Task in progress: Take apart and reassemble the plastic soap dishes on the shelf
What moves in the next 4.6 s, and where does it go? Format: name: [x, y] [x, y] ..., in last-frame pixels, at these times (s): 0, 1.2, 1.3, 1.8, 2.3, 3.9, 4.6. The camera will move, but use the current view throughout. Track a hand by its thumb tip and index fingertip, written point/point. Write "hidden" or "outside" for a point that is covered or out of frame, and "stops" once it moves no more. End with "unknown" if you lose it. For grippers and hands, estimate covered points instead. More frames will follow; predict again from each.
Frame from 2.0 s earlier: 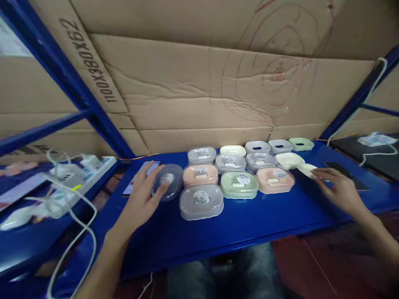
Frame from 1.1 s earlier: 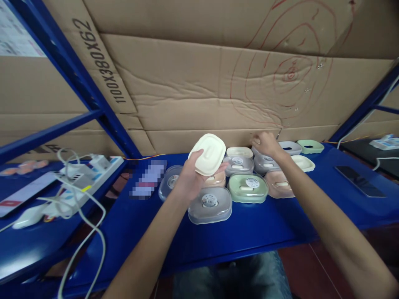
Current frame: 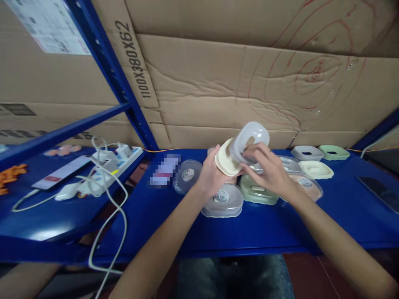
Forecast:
cream soap dish insert: [227, 159] [248, 166] [248, 166] [255, 152] [256, 152] hidden hidden
grey slotted soap dish base: [249, 142] [248, 165] [248, 166] [256, 154] [256, 154] [251, 171] [251, 165]
clear soap dish lid: [188, 176] [188, 176] [188, 176] [188, 176] [192, 176] [252, 170] [250, 163]
left hand: [221, 144]/[237, 143] [242, 163]/[237, 164] [242, 163]/[236, 164] [208, 184]/[209, 155] [193, 193]/[200, 163] [247, 194]/[265, 159] [247, 183]/[248, 144]
right hand: [244, 164]/[242, 158] [258, 154]/[256, 153] [258, 154]/[258, 154] [265, 147]/[264, 148] [266, 147]/[265, 149] [267, 146]/[255, 156] [255, 156]/[253, 150]

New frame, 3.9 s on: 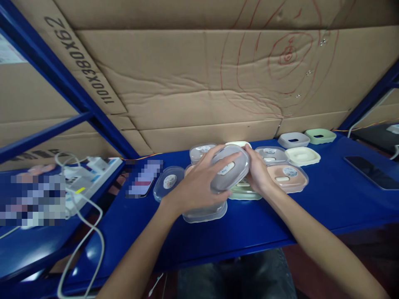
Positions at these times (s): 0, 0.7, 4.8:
grey slotted soap dish base: [229, 169] [228, 163] [217, 151]
clear soap dish lid: [228, 168] [226, 161] [217, 148]
left hand: [229, 194]/[241, 155] [227, 182]/[221, 140] [179, 178]/[180, 168]
right hand: [243, 140]/[235, 152] [229, 153]/[230, 146] unknown

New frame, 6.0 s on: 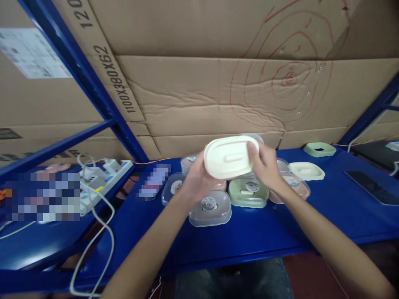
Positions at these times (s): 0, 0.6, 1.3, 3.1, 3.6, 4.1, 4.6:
cream soap dish insert: [231, 157] [228, 171] [236, 152] [235, 160] [235, 160] [232, 164] hidden
grey slotted soap dish base: [252, 140] [227, 150] [226, 167] [236, 161] [236, 160] [233, 163] [233, 173]
clear soap dish lid: [174, 188] [174, 188] [174, 188] hidden [179, 183] [183, 167] [232, 171]
left hand: [210, 144]/[229, 144] [222, 161]/[220, 159] [215, 157]/[216, 153] unknown
right hand: [249, 142]/[241, 151] [246, 155]/[246, 163] [247, 153]/[238, 157] [241, 157]/[244, 155] [241, 157]/[244, 154] [238, 159]/[240, 156] [248, 150]/[239, 159]

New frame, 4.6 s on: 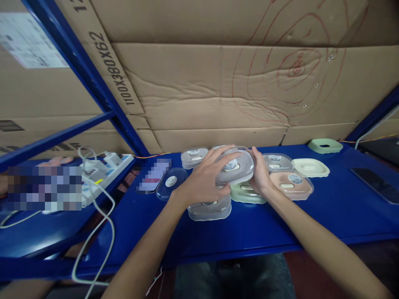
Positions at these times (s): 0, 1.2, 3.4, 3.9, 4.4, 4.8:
grey slotted soap dish base: [234, 168] [230, 169] [249, 150] stops
clear soap dish lid: [233, 165] [229, 166] [250, 147] stops
cream soap dish insert: [310, 168] [310, 168] [312, 158] [307, 150] [312, 145] [316, 141]
left hand: [226, 184]/[245, 156] [230, 185]/[229, 148] unknown
right hand: [250, 144]/[240, 154] [239, 153]/[235, 151] [312, 158]/[318, 156] [317, 145]/[321, 151] unknown

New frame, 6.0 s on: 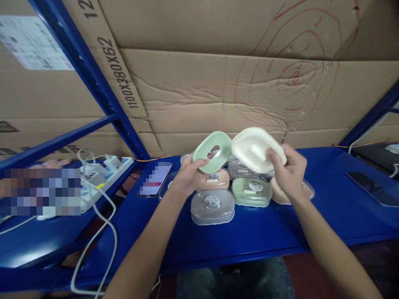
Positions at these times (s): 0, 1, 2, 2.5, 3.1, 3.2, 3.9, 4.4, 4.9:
cream soap dish insert: [258, 150] [240, 176] [236, 171] [250, 159] [250, 161] [250, 161] hidden hidden hidden
green slotted soap dish base: [212, 153] [241, 176] [237, 171] [251, 159] [252, 161] [251, 161] [247, 170] [246, 165] [243, 162]
clear soap dish lid: [167, 187] [167, 187] [167, 187] [174, 185] [179, 188] [175, 183] [245, 168] [246, 163] [243, 166]
left hand: [212, 161]/[210, 151] [233, 173]/[231, 162] [228, 167]/[224, 155] [181, 180]/[175, 168] [185, 197]/[174, 183] [183, 191]/[173, 177] [242, 188]/[252, 159] [239, 170]/[233, 150] [233, 165]/[227, 150]
right hand: [265, 152]/[266, 159] [265, 150]/[244, 162] [248, 164]/[240, 157] [256, 154]/[259, 154] [258, 156]/[258, 154] [257, 156]/[257, 154] [265, 148]/[248, 153] [262, 150]/[253, 152] [254, 161]/[252, 150]

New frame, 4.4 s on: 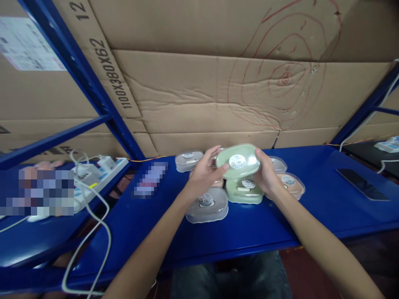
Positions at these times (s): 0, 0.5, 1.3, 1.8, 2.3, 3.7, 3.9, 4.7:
green slotted soap dish base: [238, 163] [235, 160] [235, 159] [236, 161] [233, 159] [270, 152] stops
clear soap dish lid: [238, 161] [235, 163] [234, 167] [236, 169] [234, 167] [270, 149] stops
peach soap dish with lid: [289, 186] [289, 186] [289, 186] [289, 186] [289, 186] [289, 186] [280, 186] [283, 188]
left hand: [230, 168]/[225, 148] [225, 162]/[220, 149] [235, 177]/[224, 155] [238, 181]/[227, 156] [234, 176]/[222, 159] [223, 178]/[216, 163] [230, 187]/[223, 169] [223, 178]/[212, 163]
right hand: [253, 147]/[245, 150] [245, 158]/[244, 148] [245, 163]/[240, 148] [242, 167]/[241, 151] [242, 172]/[241, 150] [280, 153]/[279, 150] [267, 179]/[266, 161] unknown

